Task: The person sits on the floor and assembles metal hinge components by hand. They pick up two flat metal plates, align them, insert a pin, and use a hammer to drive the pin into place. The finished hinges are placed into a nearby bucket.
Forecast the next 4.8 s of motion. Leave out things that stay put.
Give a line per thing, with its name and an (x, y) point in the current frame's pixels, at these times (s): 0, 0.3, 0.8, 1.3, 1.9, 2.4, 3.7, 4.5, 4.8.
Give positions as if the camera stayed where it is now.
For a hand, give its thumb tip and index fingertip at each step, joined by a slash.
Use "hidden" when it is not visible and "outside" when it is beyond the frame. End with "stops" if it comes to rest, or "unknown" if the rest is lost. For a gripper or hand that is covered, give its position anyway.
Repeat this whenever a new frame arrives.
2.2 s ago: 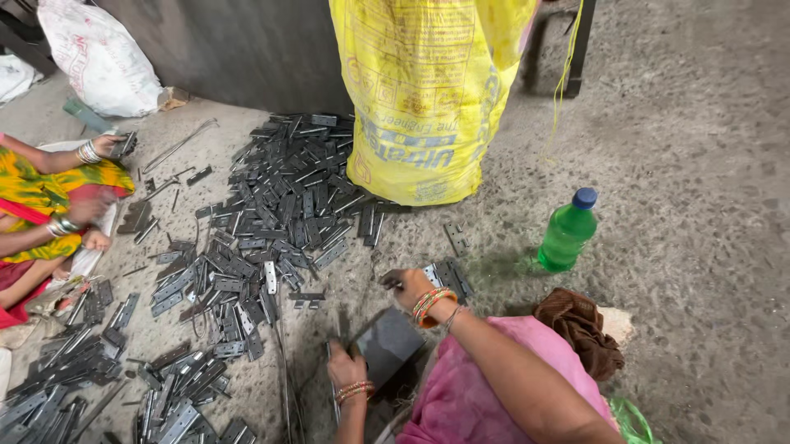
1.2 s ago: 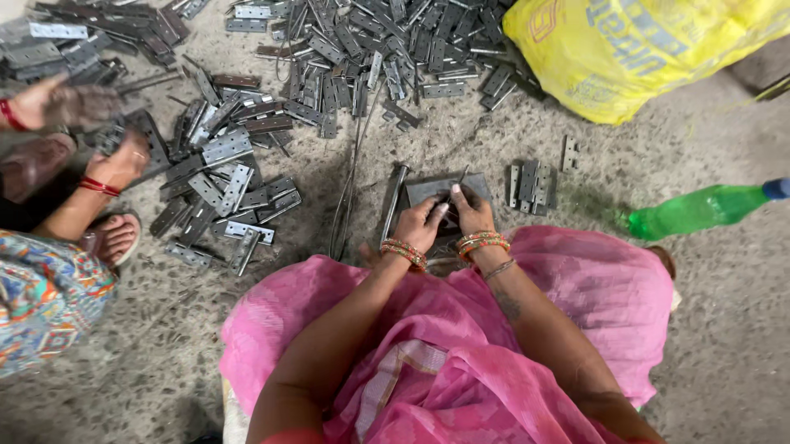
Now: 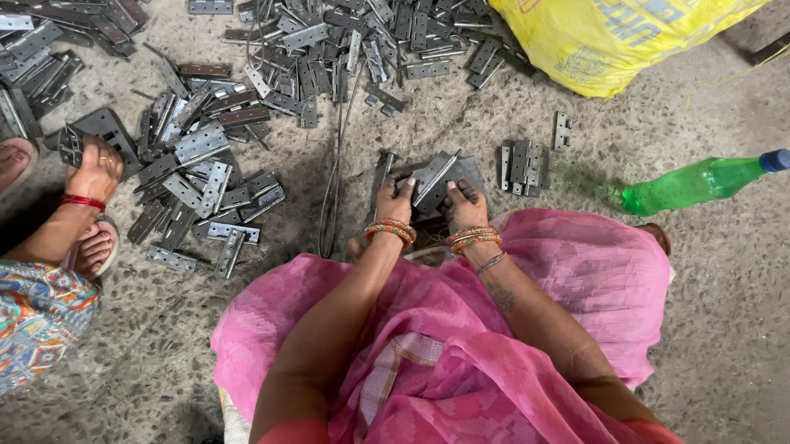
long steel bolt used as hammer: (383, 179) (383, 179) (383, 179) (382, 186) (404, 139) (423, 167) (378, 196) stops
steel hinge with pin: (436, 180) (441, 180) (443, 205) (467, 171) (460, 175) (462, 173) hidden hidden hidden
steel hinge with pin: hidden hidden hidden hidden hidden hidden (502, 84) (481, 94) (454, 145)
left hand: (415, 169)/(409, 165) (433, 190)/(411, 153) (433, 184)/(418, 145) (373, 213)/(366, 197) (401, 165)/(391, 164) (415, 193)/(409, 191) (409, 205)/(404, 191) (408, 198)/(400, 191) (409, 182)/(402, 175)
right hand: (447, 164)/(448, 164) (475, 161)/(455, 165) (431, 206)/(429, 192) (448, 163)/(457, 144) (446, 168)/(450, 148) (446, 169)/(449, 155) (483, 75)/(501, 72) (461, 102)/(484, 93) (436, 125)/(434, 129)

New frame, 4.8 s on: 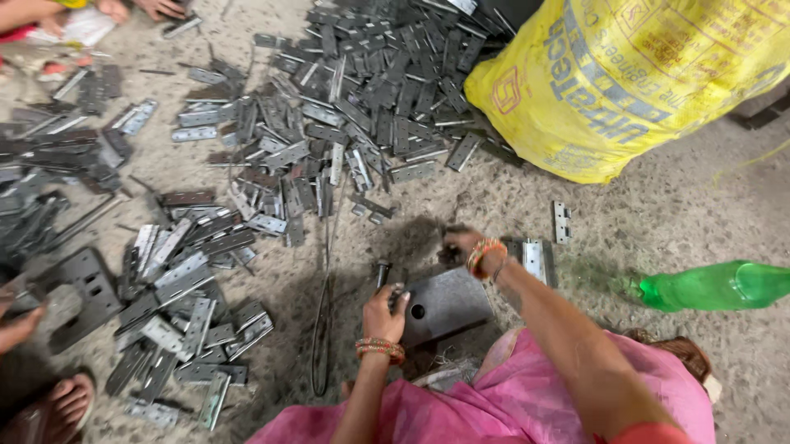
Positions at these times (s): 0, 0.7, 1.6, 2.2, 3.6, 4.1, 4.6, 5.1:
long steel bolt used as hammer: (381, 277) (381, 277) (381, 277) (381, 277) (370, 286) (363, 281) (527, 207) (429, 234)
steel hinge with pin: (452, 247) (445, 291) (448, 302) (455, 300) (490, 266) (480, 269) (485, 283) (466, 277)
left hand: (407, 292)/(400, 284) (449, 311)/(439, 290) (444, 319)/(435, 303) (454, 320)/(439, 293) (373, 325)/(358, 311) (369, 302)/(358, 301) (500, 256)/(510, 229) (432, 260)/(434, 251)
right hand: (430, 230)/(428, 230) (427, 305)/(441, 269) (434, 286)/(442, 277) (462, 281)/(450, 282) (474, 271)/(497, 247) (468, 273)/(485, 252) (471, 272)/(482, 261) (455, 284)/(477, 270)

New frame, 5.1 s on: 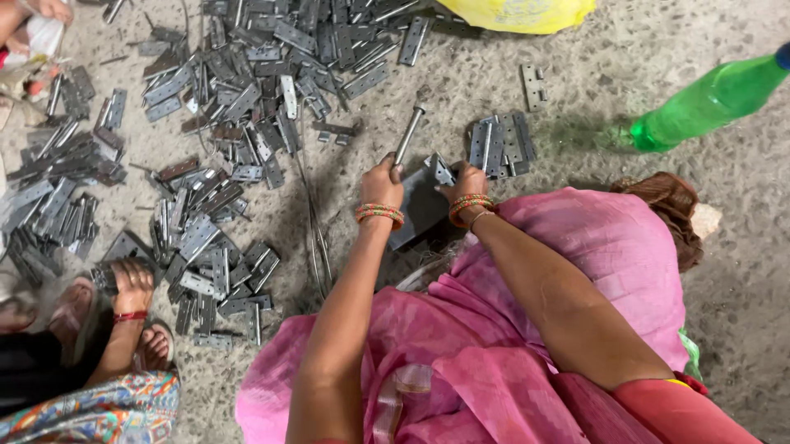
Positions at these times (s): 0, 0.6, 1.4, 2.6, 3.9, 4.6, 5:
long steel bolt used as hammer: (406, 139) (337, 111) (383, 187) (410, 210) (352, 223) (373, 227) (373, 227)
steel hinge with pin: (441, 170) (421, 179) (426, 203) (450, 189) (433, 175) hidden hidden
left hand: (398, 162)/(399, 153) (351, 192)/(339, 176) (385, 199)/(385, 213) (401, 230)/(394, 236) (363, 228)/(358, 235) (394, 229)/(388, 220) (412, 224)/(410, 212)
right hand: (431, 180)/(451, 160) (419, 184)/(428, 162) (432, 218)/(433, 171) (448, 185)/(460, 182) (421, 162)/(430, 148) (473, 79)/(485, 49) (415, 57)/(439, 8)

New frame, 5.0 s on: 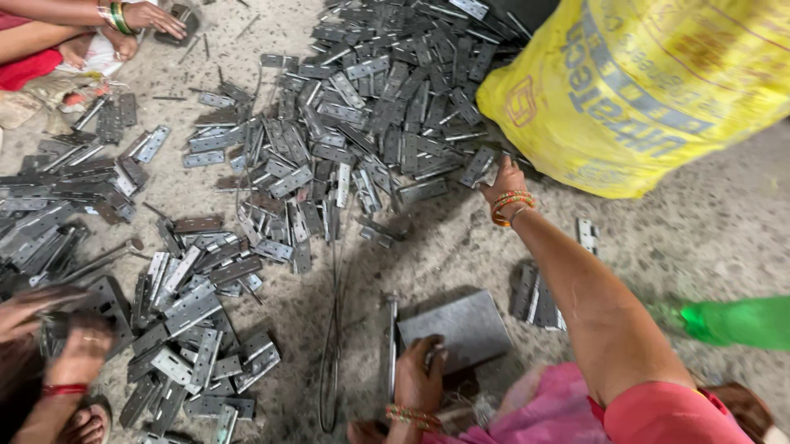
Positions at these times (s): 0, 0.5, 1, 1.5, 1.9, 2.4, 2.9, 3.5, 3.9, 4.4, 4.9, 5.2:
steel hinge with pin: (479, 168) (478, 171) (469, 279) (474, 325) (505, 318) (499, 320) (498, 310) (502, 329) (484, 335) (479, 332) (477, 329) (474, 328)
left hand: (439, 354)/(438, 339) (437, 346)/(437, 335) (449, 325)/(431, 305) (473, 336)/(470, 325) (481, 352)/(468, 326) (464, 366)/(467, 352) (472, 351)/(469, 343) (497, 369)/(488, 358) (500, 370)/(462, 340) (484, 349)/(478, 334) (471, 338)/(469, 330) (459, 333)/(467, 329)
right hand: (470, 182)/(503, 148) (468, 190)/(497, 137) (470, 273)/(464, 254) (472, 306)/(479, 288) (504, 287)/(512, 275) (507, 281)/(514, 266) (504, 283)/(506, 264) (490, 293)/(493, 275) (477, 303)/(472, 289) (458, 311)/(456, 283) (470, 303)/(476, 270) (468, 307)/(457, 290)

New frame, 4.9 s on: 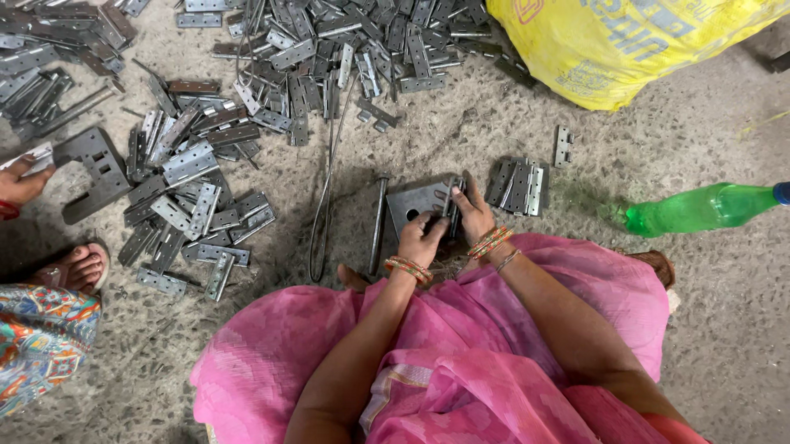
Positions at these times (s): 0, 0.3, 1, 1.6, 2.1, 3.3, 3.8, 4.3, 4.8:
steel hinge with pin: (453, 207) (451, 205) (504, 182) (507, 190) (503, 187) hidden hidden hidden hidden
stack of steel hinges: (518, 186) (518, 186) (518, 186) (522, 182) (520, 181) (515, 171) (452, 205) (417, 232) (313, 274)
left hand: (447, 217)/(445, 213) (437, 214)/(444, 212) (426, 218)/(428, 213) (430, 227)/(433, 223) (433, 230)/(436, 228) (443, 213)/(442, 207) (475, 224)/(463, 207) (444, 244)/(438, 228) (363, 261)/(349, 242)
right hand: (451, 180)/(459, 157) (450, 180)/(441, 169) (498, 160)/(508, 158) (488, 184)/(563, 175) (490, 182)/(546, 180) (502, 152)/(521, 164) (447, 209)/(457, 194) (417, 241)/(428, 209) (314, 285)/(305, 240)

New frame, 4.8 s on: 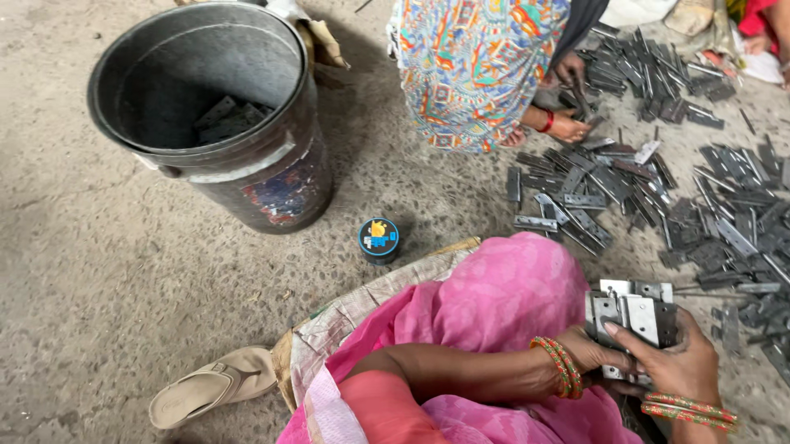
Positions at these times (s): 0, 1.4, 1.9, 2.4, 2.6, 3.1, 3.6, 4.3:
long bent wire hook: (668, 308) (668, 308) (668, 308) (668, 308) (668, 308) (668, 308) (668, 308) (646, 292)
left hand: (637, 366)/(643, 347) (546, 174)/(552, 172) (650, 205)/(649, 205) (581, 322)/(612, 317) (527, 273)/(561, 266) (545, 324)/(579, 324) (562, 314)/(576, 302) (569, 296)/(571, 285)
right hand: (618, 328)/(647, 311) outside (695, 397)/(727, 381) (563, 404)/(556, 370) (545, 396)/(542, 366) (545, 373)/(547, 349) (617, 419)/(625, 402) outside

